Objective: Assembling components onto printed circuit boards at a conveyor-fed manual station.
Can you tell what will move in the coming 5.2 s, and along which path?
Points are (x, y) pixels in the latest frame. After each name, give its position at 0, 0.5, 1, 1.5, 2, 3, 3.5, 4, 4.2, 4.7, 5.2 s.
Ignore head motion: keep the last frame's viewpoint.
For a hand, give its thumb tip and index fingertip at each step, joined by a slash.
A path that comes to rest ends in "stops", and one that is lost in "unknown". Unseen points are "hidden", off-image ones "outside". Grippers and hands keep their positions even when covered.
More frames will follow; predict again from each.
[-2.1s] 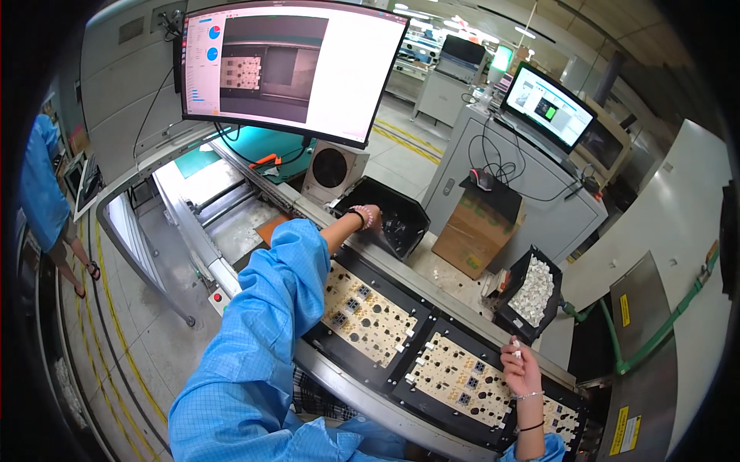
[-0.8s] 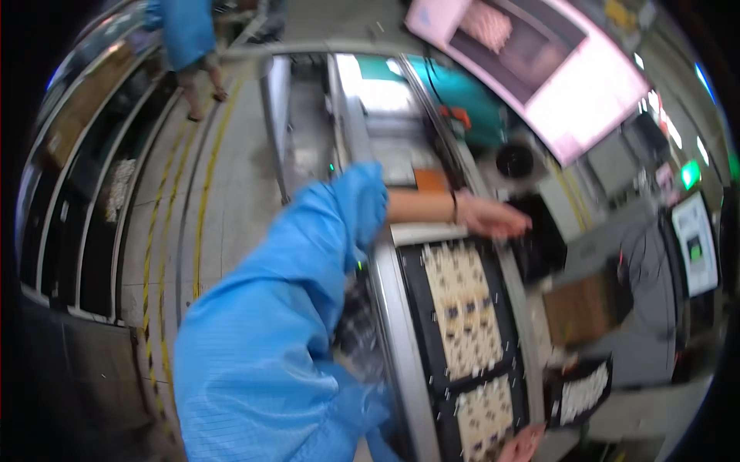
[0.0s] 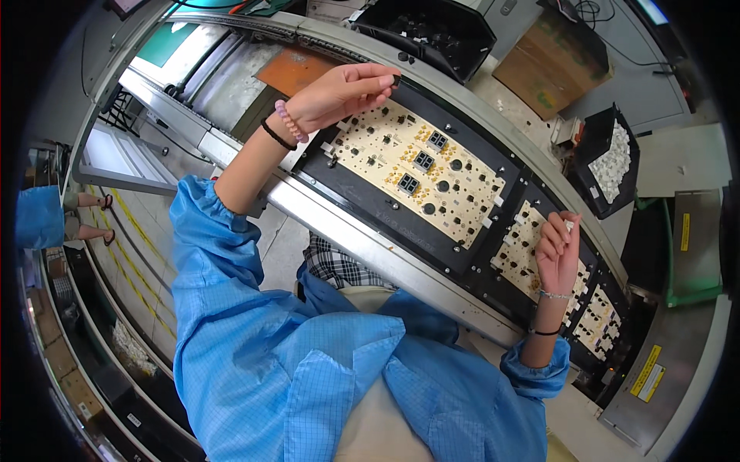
small black component: (395, 81) (391, 129) (392, 135) (394, 137) hidden hidden hidden hidden hidden hidden hidden
small white connector: (569, 225) (564, 220) (558, 216) (552, 207) (479, 237) (473, 242) stops
spare white connectors: hidden hidden hidden (548, 226) hidden hidden hidden (591, 154) hidden hidden hidden
left hand: (385, 79)/(396, 77) (393, 133)/(397, 126) (392, 137)/(396, 132) (394, 137)/(400, 131) (353, 135)/(379, 124) (375, 155)/(397, 146) (378, 157)/(397, 144) (354, 151)/(370, 142) (344, 150)/(360, 141) (362, 142)/(375, 105) (364, 148)/(367, 108)
right hand: (579, 215)/(574, 220) (571, 214)/(567, 213) (566, 210)/(561, 209) (562, 202)/(548, 188) (480, 246)/(490, 237) (498, 239)/(497, 233) (504, 235)/(501, 230) (594, 144)/(584, 145) (623, 131)/(614, 123) (527, 212)/(523, 192) (511, 230)/(500, 199)

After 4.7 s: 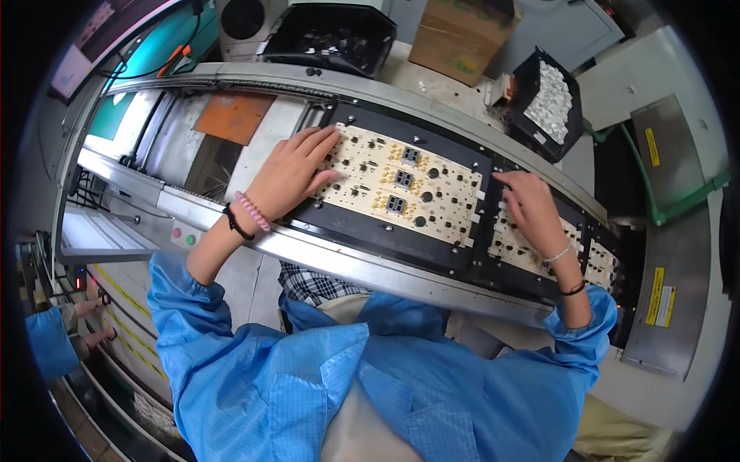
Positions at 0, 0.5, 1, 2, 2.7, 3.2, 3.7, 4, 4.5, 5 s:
left hand: (335, 173)/(337, 133) (338, 179)/(330, 138) (321, 194)/(321, 161) (311, 231)/(315, 185) (396, 242)/(405, 197) (398, 220)/(401, 196) (205, 187)/(191, 173) (179, 209)/(169, 198) (193, 206)/(174, 213) (188, 210)/(176, 212)
right hand: (510, 195)/(501, 178) (499, 216)/(480, 190) (496, 241)/(473, 218) (485, 265)/(467, 236) (434, 183)/(414, 170) (430, 151)/(432, 158) (327, 60)/(316, 67) (234, 100)/(225, 112) (165, 219)/(167, 225) (163, 226)/(165, 238)

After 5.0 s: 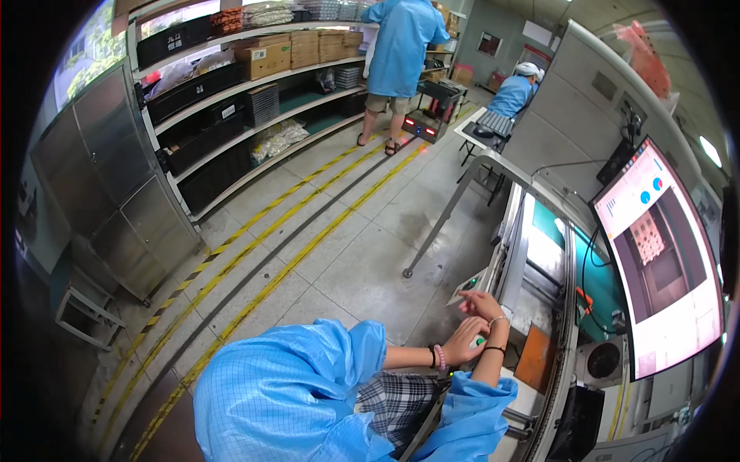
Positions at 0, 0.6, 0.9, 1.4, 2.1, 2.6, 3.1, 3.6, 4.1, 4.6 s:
left hand: (485, 342)/(487, 331) (481, 339)/(483, 323) (484, 341)/(486, 325) (482, 337)/(485, 323) (472, 347)/(478, 329) (471, 347)/(477, 330) (464, 349)/(474, 330) (466, 352)/(474, 331) (467, 357)/(473, 331) (451, 369)/(452, 349)
right hand: (469, 296)/(458, 293) (462, 289)/(453, 288) (463, 290)/(454, 288) (462, 285)/(453, 282) (461, 290)/(453, 290) (460, 288)/(451, 290) (467, 286)/(459, 284) (473, 289)/(466, 287) (473, 291)/(466, 289) (479, 290)/(472, 287)

